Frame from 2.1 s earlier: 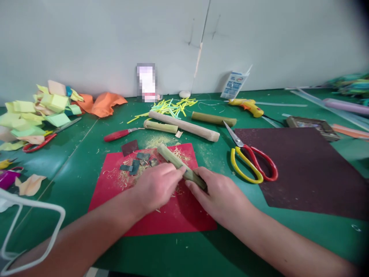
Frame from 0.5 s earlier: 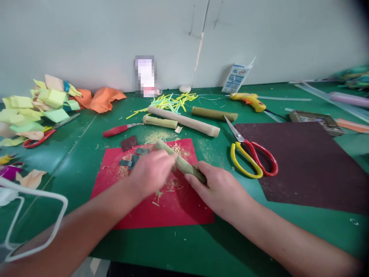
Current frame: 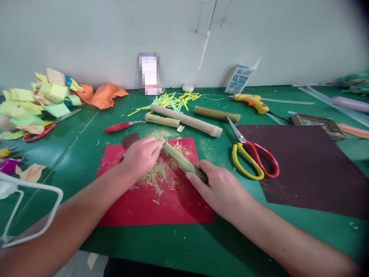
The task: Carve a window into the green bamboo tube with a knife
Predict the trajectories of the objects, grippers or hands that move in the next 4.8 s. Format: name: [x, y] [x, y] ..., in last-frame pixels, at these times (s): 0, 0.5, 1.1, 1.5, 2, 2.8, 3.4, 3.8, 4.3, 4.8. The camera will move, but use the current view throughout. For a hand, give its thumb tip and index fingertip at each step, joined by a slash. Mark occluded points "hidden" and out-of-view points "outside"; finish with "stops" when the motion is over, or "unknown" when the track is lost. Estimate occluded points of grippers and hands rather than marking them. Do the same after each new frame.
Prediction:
small dark grey sandpaper piece: [163, 143] [167, 145] [163, 141] [173, 152] [167, 146] hidden hidden hidden hidden hidden
left hand: [169, 155]/[172, 154] [170, 157]/[175, 152] [167, 150]/[170, 148] [167, 150]/[170, 148] [164, 147]/[168, 144] [166, 148]/[170, 145] [167, 150]/[171, 147] [168, 151]/[171, 148] [169, 151]/[172, 149] [167, 149]/[169, 148]
right hand: [192, 174]/[199, 180] [194, 172]/[195, 167] [194, 172]/[195, 171] [194, 170]/[195, 170] [193, 169]/[195, 169] [194, 173]/[200, 175] stops

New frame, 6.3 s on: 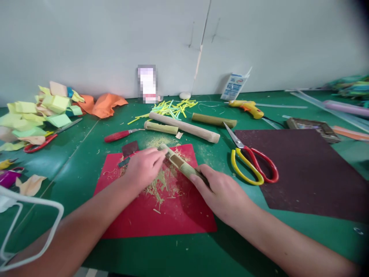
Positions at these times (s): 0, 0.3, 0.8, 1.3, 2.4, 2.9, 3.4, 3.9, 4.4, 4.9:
right hand: [194, 173]/[196, 178] [194, 174]/[196, 179] [194, 174]/[197, 179] [193, 180]/[196, 174] [194, 179]/[200, 182] [193, 179]/[199, 182] [193, 180]/[200, 183] [193, 181]/[199, 182] [193, 178]/[200, 182] [193, 177]/[199, 183]

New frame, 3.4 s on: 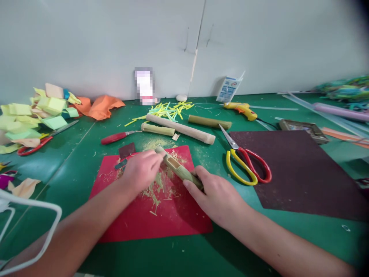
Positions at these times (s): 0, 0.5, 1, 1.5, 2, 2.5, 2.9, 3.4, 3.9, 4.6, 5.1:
small dark grey sandpaper piece: hidden [162, 153] [161, 152] [168, 159] [162, 153] [163, 154] [168, 160] [175, 167] [183, 176] [181, 174] [177, 171]
left hand: [161, 158]/[164, 156] [161, 159]/[164, 159] [161, 159]/[165, 155] [164, 161]/[169, 157] [163, 159]/[166, 157] [163, 160]/[165, 161] [167, 164]/[170, 164] [172, 172]/[177, 168] [176, 177]/[182, 172] [177, 178]/[183, 173] [172, 175]/[177, 172]
right hand: [188, 181]/[195, 184] [188, 183]/[194, 183] [188, 179]/[195, 184] [188, 178]/[194, 184] [189, 178]/[192, 181] [189, 178]/[193, 182] [189, 178]/[194, 182] [189, 179]/[193, 182] [188, 182]/[192, 182] [187, 187]/[192, 181] [188, 189]/[192, 183]

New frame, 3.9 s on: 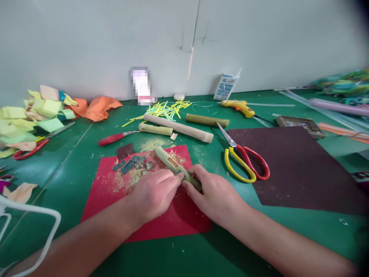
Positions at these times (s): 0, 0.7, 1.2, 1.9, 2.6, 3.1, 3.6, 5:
green bamboo tube with a cut window: [179, 168] [178, 169] [177, 171] [177, 171] [177, 169] [178, 168] [178, 168] [171, 175]
small dark grey sandpaper piece: [182, 175] [180, 173] [175, 170] [176, 174] [175, 163] [170, 163] [171, 167] [164, 172]
left hand: [175, 176]/[180, 170] [176, 177]/[182, 172] [171, 174]/[176, 170] [173, 182]/[181, 175] [173, 166]/[177, 164] [166, 159]/[170, 164] [168, 169]/[175, 164] [169, 171]/[167, 174]
right hand: [187, 180]/[191, 181] [186, 186]/[191, 180] [186, 188]/[191, 181] [187, 187]/[192, 182] [187, 185]/[192, 182] [187, 184]/[192, 180] [188, 183]/[194, 180] [183, 189]/[186, 183]

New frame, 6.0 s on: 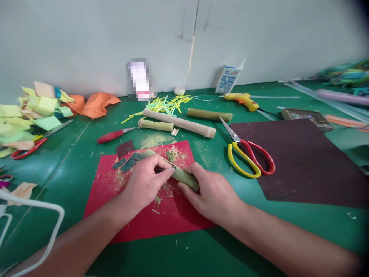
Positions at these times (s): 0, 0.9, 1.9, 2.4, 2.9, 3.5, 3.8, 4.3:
small dark grey sandpaper piece: [167, 169] [168, 167] [170, 175] [164, 164] [162, 164] [161, 168] [159, 167] [159, 165]
left hand: [173, 168]/[170, 173] [173, 166]/[170, 170] [176, 169]/[172, 174] [173, 164]/[169, 168] [171, 165]/[171, 162] [169, 170]/[168, 170] [168, 168]/[168, 169] [163, 164]/[167, 162]
right hand: [184, 184]/[187, 178] [184, 183]/[188, 177] [183, 182]/[188, 177] [184, 182]/[187, 175] [186, 182]/[185, 172] [182, 185]/[186, 179] [180, 184]/[185, 181] [186, 192]/[187, 178]

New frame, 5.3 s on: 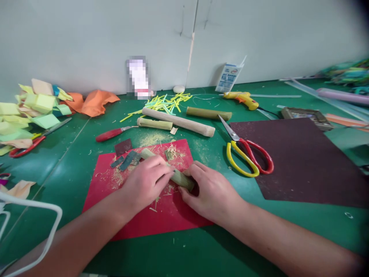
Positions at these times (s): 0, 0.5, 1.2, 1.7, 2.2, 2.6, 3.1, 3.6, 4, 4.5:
green bamboo tube with a cut window: [168, 170] [168, 169] [169, 169] [168, 169] [172, 166] [173, 166] stops
small dark grey sandpaper piece: [171, 171] [166, 164] [169, 167] [142, 154] [141, 152] [152, 157] [160, 159] [152, 150] [159, 151] [154, 149]
left hand: [169, 168]/[172, 171] [166, 166]/[168, 170] [165, 164]/[165, 170] [152, 153]/[151, 159] [146, 149]/[152, 146] [156, 156]/[161, 152] [161, 159]/[167, 156] [154, 155]/[159, 151] [161, 159]/[165, 159] [161, 158]/[164, 160]
right hand: [185, 185]/[190, 183] [185, 184]/[191, 185] [185, 184]/[188, 183] [184, 184]/[188, 183] [187, 177]/[190, 174] [182, 178]/[186, 173] [184, 177]/[181, 166] [186, 176]/[189, 175] [183, 176]/[190, 177] [184, 176]/[191, 179]

